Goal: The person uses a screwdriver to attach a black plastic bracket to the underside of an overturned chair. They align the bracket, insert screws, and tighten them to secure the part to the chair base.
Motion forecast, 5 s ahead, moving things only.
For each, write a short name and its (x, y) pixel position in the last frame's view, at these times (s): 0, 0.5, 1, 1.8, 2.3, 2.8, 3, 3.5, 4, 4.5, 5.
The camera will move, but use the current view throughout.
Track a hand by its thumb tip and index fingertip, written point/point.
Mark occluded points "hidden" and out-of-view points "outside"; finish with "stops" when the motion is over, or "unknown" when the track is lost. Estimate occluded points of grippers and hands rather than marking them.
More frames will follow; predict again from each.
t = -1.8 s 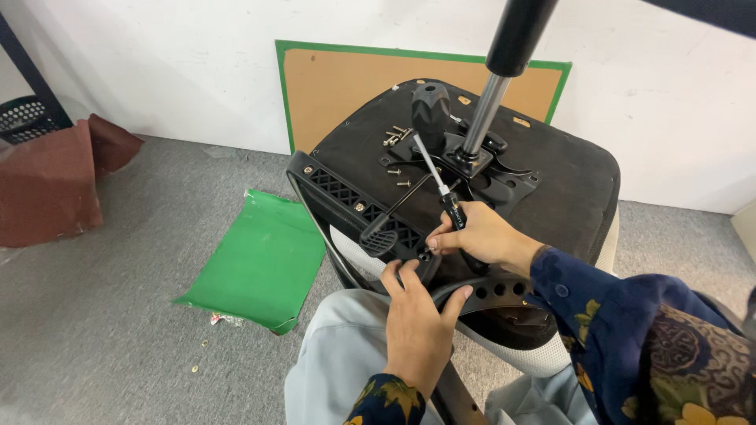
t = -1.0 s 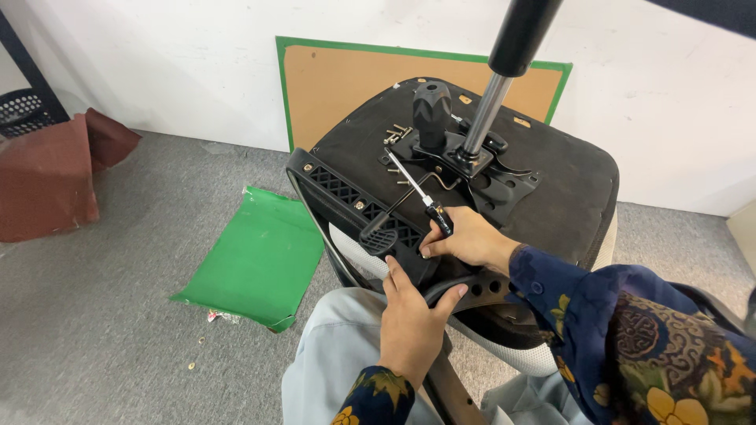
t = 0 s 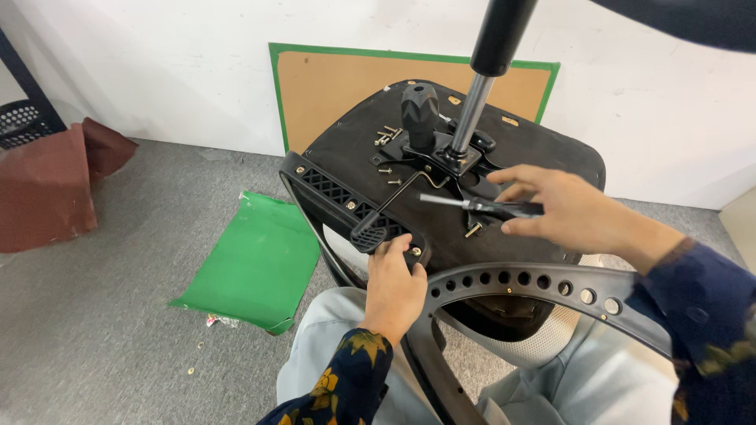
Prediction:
black-handled screwdriver: (496, 208) (472, 229) (470, 230) (463, 208) (423, 201) (423, 200) (424, 203) (430, 200) (432, 201) (431, 197) (428, 197)
left hand: (419, 264)/(409, 236) (419, 262)/(417, 245) (418, 263)/(417, 249) (436, 244)/(434, 236) (424, 235)/(421, 238) (424, 225)/(415, 208) (424, 230)/(415, 205) (428, 233)/(419, 214) (429, 230)/(422, 215) (428, 233)/(417, 220) (424, 233)/(417, 219)
right hand: (507, 228)/(490, 175) (470, 221)/(481, 219) (469, 224)/(477, 218) (464, 206)/(468, 188) (421, 188)/(417, 160) (422, 187)/(410, 164) (415, 185)/(418, 161) (427, 188)/(429, 157) (441, 178)/(430, 162) (445, 177)/(426, 169) (439, 186)/(423, 174)

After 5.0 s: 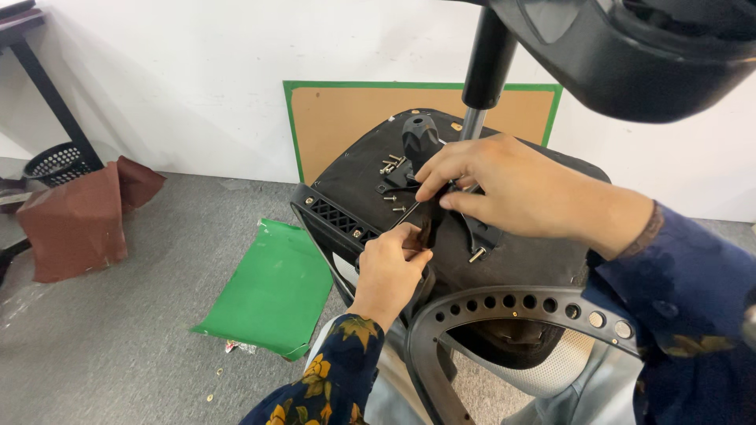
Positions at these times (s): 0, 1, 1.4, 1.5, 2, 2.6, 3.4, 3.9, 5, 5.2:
left hand: (429, 252)/(423, 238) (435, 256)/(420, 252) (434, 253)/(419, 249) (434, 254)/(419, 253) (438, 249)/(426, 248) (430, 254)/(417, 252) (425, 257)/(419, 252) (424, 254)/(420, 250) (433, 263)/(420, 257) (433, 258)/(417, 255)
right hand: (437, 208)/(422, 197) (418, 208)/(418, 166) (421, 197)/(436, 186) (417, 207)/(417, 172) (424, 199)/(425, 173) (426, 202)/(417, 175) (422, 196)/(398, 177) (415, 194)/(397, 173) (437, 221)/(416, 206) (454, 210)/(419, 187)

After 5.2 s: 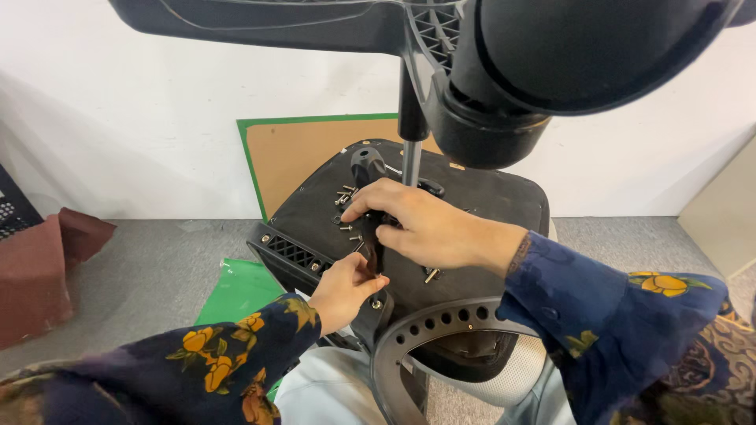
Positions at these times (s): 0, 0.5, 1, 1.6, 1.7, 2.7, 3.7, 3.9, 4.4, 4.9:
black-handled screwdriver: (373, 246) (374, 246) (363, 242) (364, 241) (363, 240) (452, 262) (431, 253) (410, 256) (397, 262) (388, 263)
left hand: (382, 281)/(367, 280) (379, 282)/(372, 279) (374, 281)/(363, 278) (375, 281)/(371, 275) (373, 280)/(370, 273) (367, 309)/(359, 311) (367, 312)/(368, 303) stops
right hand: (378, 235)/(345, 217) (356, 237)/(343, 203) (343, 227)/(359, 208) (340, 229)/(331, 200) (344, 227)/(333, 207) (485, 236)/(482, 247) (444, 230)/(453, 227) (408, 239)/(418, 230) (388, 253)/(397, 242) (379, 252)/(390, 241)

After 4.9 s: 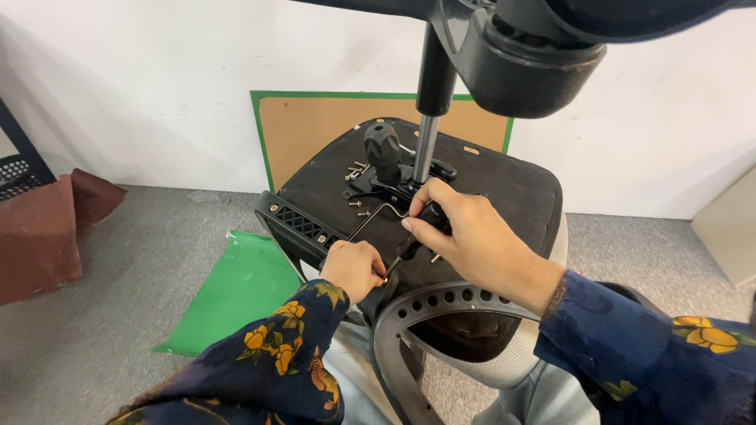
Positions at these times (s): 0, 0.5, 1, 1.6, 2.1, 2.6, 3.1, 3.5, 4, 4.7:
black-handled screwdriver: (415, 238) (399, 242) (392, 241) (390, 230) (391, 225) (397, 220) (384, 225) (401, 222) (410, 225) (399, 222)
left hand: (381, 284)/(380, 276) (379, 280)/(383, 274) (392, 282)/(382, 279) (397, 277)/(386, 275) (389, 275)/(387, 271) (388, 278)/(386, 273) (386, 280)/(385, 273) (393, 273)/(390, 270) stops
right hand: (407, 226)/(418, 216) (396, 230)/(395, 217) (381, 221)/(373, 209) (382, 214)/(383, 203) (384, 216)/(381, 191) (398, 208)/(380, 181) (389, 220)/(364, 197) (390, 206)/(403, 183) (396, 202)/(417, 196) (396, 216)/(380, 190)

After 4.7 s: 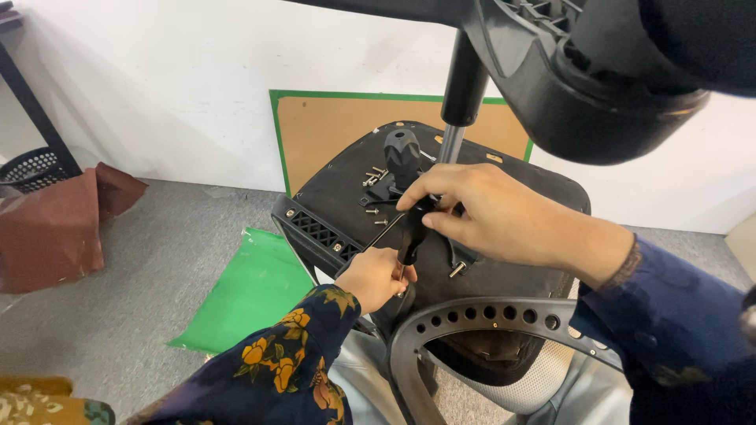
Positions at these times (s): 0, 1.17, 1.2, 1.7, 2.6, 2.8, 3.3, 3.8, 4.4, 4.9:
black-handled screwdriver: (415, 233) (410, 232) (409, 228) (408, 230) (406, 229) (405, 228) (392, 227) (399, 234) stops
left hand: (404, 284)/(408, 280) (399, 284)/(397, 279) (399, 284)/(396, 279) (391, 285)/(399, 282) (399, 284)/(395, 276) (401, 268)/(390, 257) (398, 259)/(395, 248) (400, 266)/(398, 258) (400, 274)/(394, 274) (395, 276)/(398, 268)
right hand: (416, 230)/(399, 202) (412, 224)/(406, 198) (418, 225)/(407, 197) (393, 206)/(404, 185) (404, 218)/(400, 198) (390, 206)/(415, 198) (381, 211)/(378, 198) (376, 218)/(369, 190) (375, 197)/(412, 206) (391, 219)/(393, 206)

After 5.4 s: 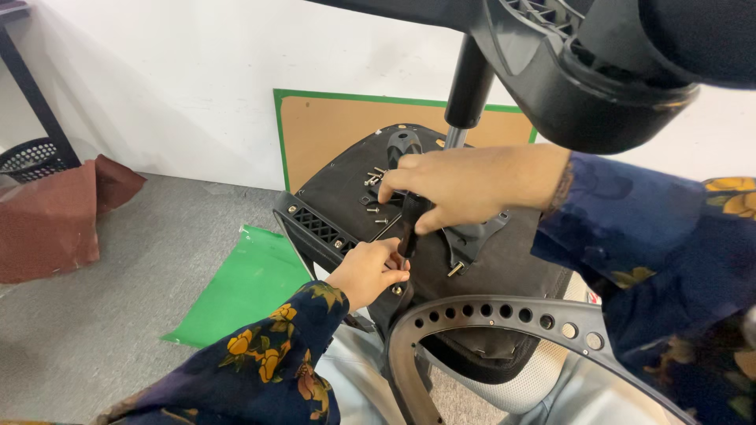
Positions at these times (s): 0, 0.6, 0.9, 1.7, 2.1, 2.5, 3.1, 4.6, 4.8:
left hand: (405, 275)/(394, 267) (407, 273)/(401, 268) (404, 273)/(400, 268) (411, 269)/(401, 266) (413, 266)/(397, 262) (412, 267)/(398, 263) (406, 267)/(401, 265) (397, 295)/(399, 271) (398, 301)/(401, 263)
right hand: (410, 233)/(386, 202) (387, 198)/(423, 204) (421, 229)/(399, 217) (422, 218)/(404, 204) (400, 208)/(419, 201) (425, 226)/(406, 210) (423, 218)/(406, 206) (410, 225)/(392, 213) (401, 211)/(408, 211)

